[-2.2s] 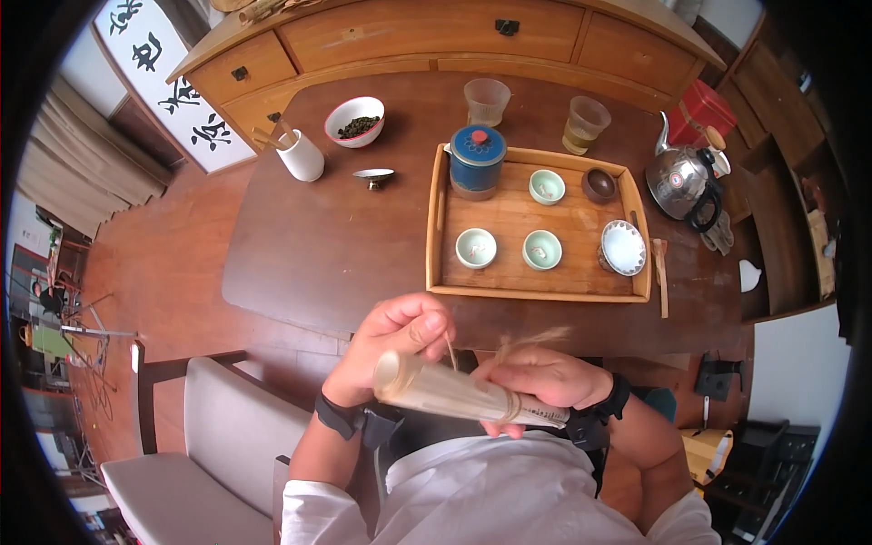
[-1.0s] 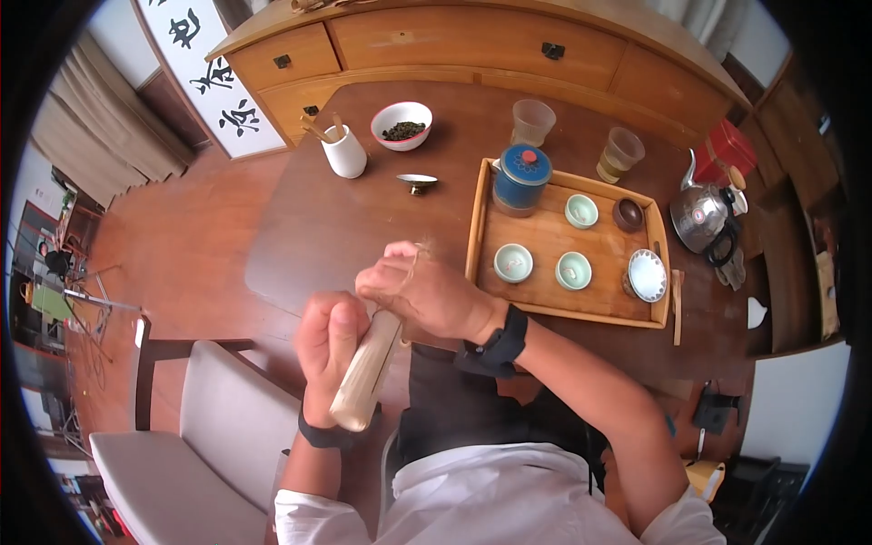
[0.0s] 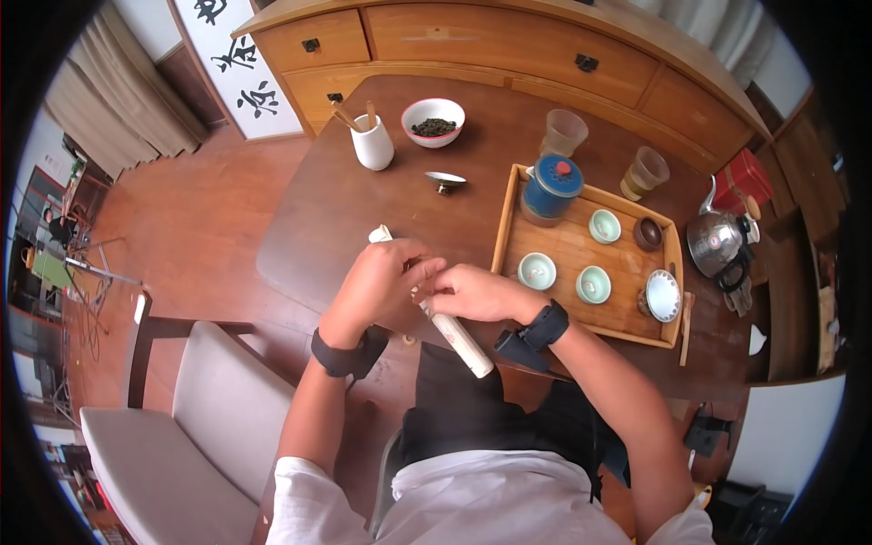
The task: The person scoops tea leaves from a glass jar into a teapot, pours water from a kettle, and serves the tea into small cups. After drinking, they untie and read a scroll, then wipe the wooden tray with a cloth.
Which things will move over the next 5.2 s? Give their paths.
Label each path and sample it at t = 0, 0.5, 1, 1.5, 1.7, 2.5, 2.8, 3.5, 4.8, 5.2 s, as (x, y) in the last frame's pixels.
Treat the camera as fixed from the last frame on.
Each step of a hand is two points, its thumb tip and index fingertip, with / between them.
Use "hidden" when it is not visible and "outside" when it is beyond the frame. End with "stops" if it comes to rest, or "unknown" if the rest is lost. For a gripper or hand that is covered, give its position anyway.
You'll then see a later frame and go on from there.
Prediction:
rolled bamboo scroll with twine: (432, 302) (433, 298) (432, 290) (436, 286) (437, 286) (435, 285) (418, 287) (414, 286) (426, 288) (426, 288)
left hand: (437, 265)/(427, 263) (389, 257)/(386, 238) (416, 306)/(414, 303) (419, 325)/(425, 328) (410, 287)/(420, 292) (416, 287)/(416, 300) (390, 286)/(385, 308) (388, 293)/(376, 304) (423, 328)/(423, 324) (415, 279)/(423, 273)
right hand: (428, 301)/(423, 307) (424, 280)/(421, 302) (425, 278)/(423, 295) (427, 297)/(420, 296) (424, 289)/(421, 292) (447, 259)/(430, 282) (441, 274)/(438, 291) (419, 265)/(412, 278) (424, 296)/(420, 298) (430, 296)/(429, 294)

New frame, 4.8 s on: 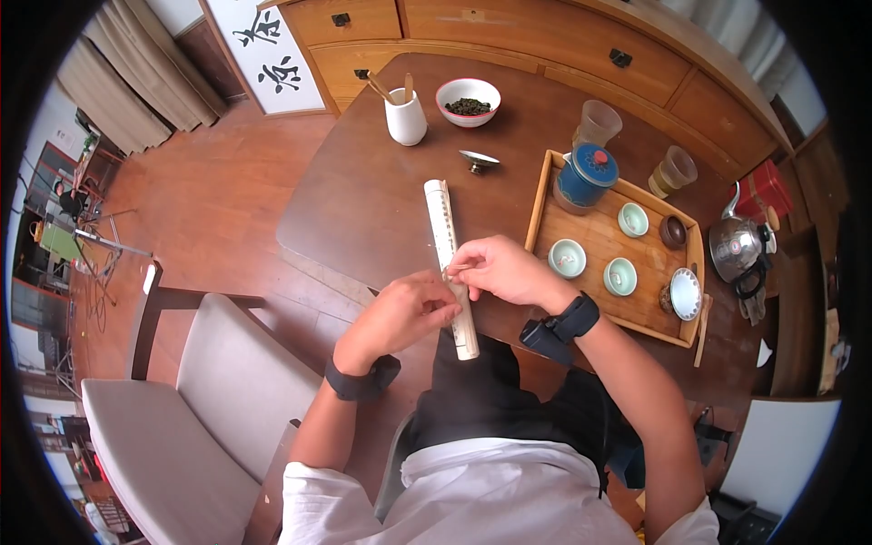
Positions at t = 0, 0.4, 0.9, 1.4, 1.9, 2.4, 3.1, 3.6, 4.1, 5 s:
rolled bamboo scroll with twine: (451, 268) (451, 268) (449, 270) (451, 271) (442, 271) (441, 249) outside outside stops
left hand: (454, 306)/(453, 302) (448, 256)/(456, 251) (453, 265)/(455, 251) (448, 261)/(447, 250) (400, 262)/(399, 249) (443, 253)/(425, 227) (441, 255)/(434, 244) (424, 254)/(433, 246) (438, 260)/(457, 260) (465, 254)/(478, 261)
right hand: (456, 274)/(451, 276) (464, 274)/(462, 272) (465, 267)/(458, 268) (476, 255)/(469, 272) (461, 317)/(466, 308) (459, 332)/(469, 257) outside (645, 52)/(673, 83) (721, 354)/(724, 376) (723, 310)/(733, 334)

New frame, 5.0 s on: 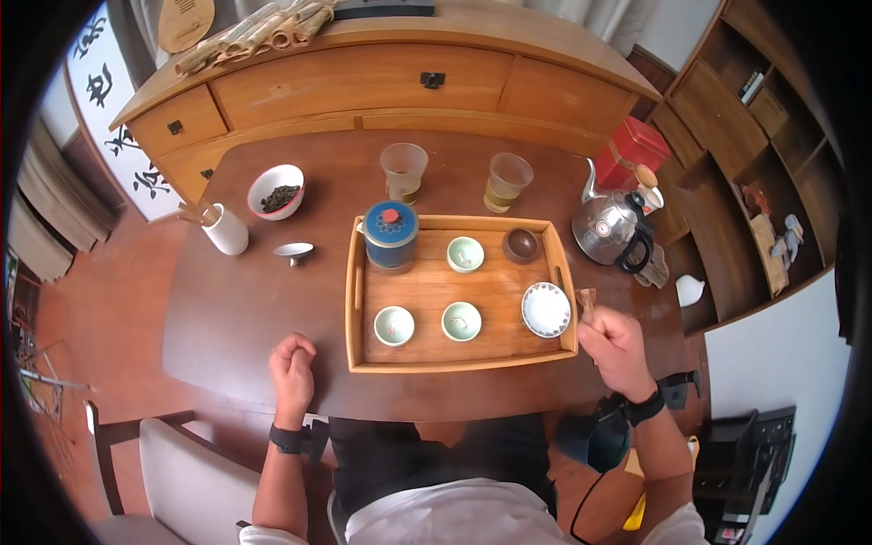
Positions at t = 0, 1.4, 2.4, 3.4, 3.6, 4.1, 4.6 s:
blue teapot with red knob: (391, 236) (389, 237) (389, 240) (515, 237) (509, 236) stops
right hand: (578, 328)/(603, 346) (369, 248)/(372, 209) (381, 265)/(370, 211) (517, 263)/(490, 214) (515, 261)/(486, 216) (519, 252)/(485, 219) (514, 255)/(484, 211)

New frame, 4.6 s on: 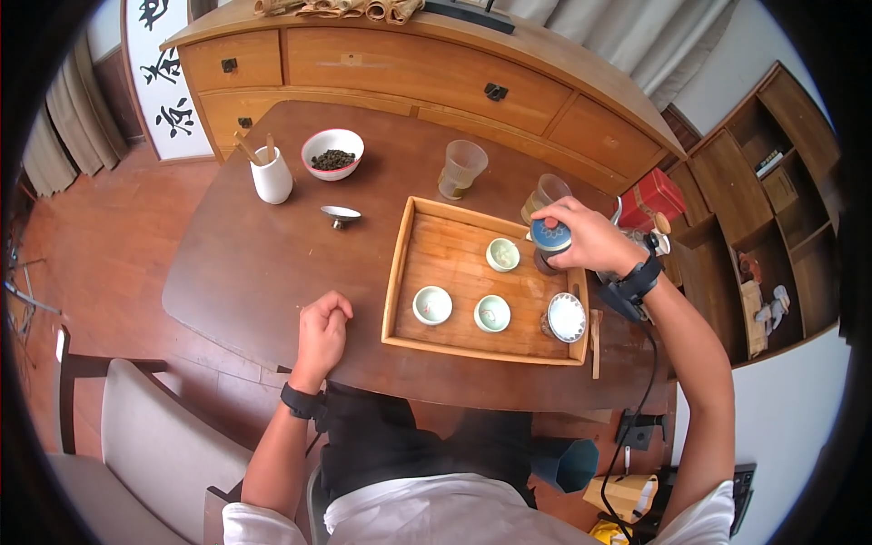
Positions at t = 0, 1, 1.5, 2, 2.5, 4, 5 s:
blue teapot with red knob: (552, 243) (610, 301) (609, 302) (616, 297) (601, 293) (527, 291) (468, 285)
right hand: (557, 261)/(539, 218) (615, 325)/(598, 291) (617, 320)/(600, 295) (621, 320)/(605, 287) (604, 323)/(584, 284) (546, 305)/(513, 288) (492, 302)/(449, 281)

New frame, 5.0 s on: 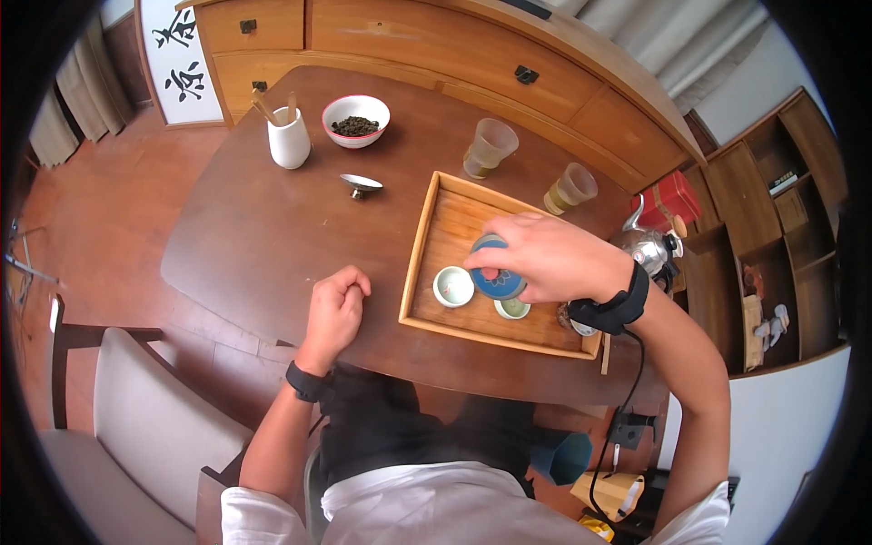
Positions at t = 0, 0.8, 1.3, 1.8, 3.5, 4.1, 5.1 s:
blue teapot with red knob: (499, 268) (484, 267) (486, 262) (580, 274) (614, 304) stops
right hand: (522, 289)/(480, 263) (504, 271)/(481, 264) (508, 277)/(475, 261) (584, 306)/(566, 258) (626, 322)/(614, 302) (629, 317)/(620, 306) (627, 321)/(615, 297)

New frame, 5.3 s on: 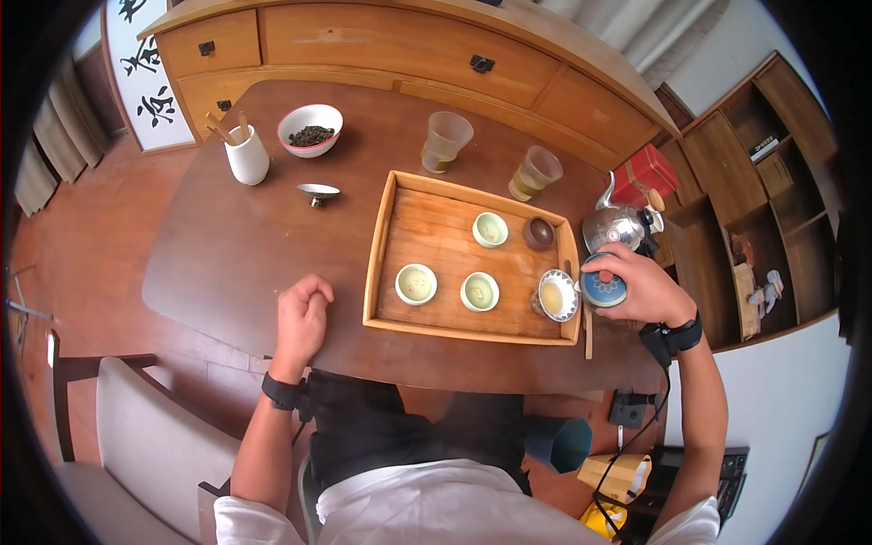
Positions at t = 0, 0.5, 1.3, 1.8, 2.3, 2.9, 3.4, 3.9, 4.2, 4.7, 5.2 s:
blue teapot with red knob: (602, 282) (519, 221) (433, 197) stops
small pale green teacup: (490, 229) (490, 229) (490, 229) (490, 229) (490, 229) (490, 229) (498, 227) (579, 169) (564, 156) (518, 200) (497, 223)
right hand: (606, 311)/(592, 271) (521, 250)/(512, 190) (427, 221)/(425, 152) (432, 205)/(433, 152) (617, 204)/(614, 178) (536, 244)/(538, 201) (501, 248)/(495, 212) (576, 184)/(578, 158) (570, 170)/(564, 141) (524, 216)/(514, 182) (527, 254)/(520, 200)

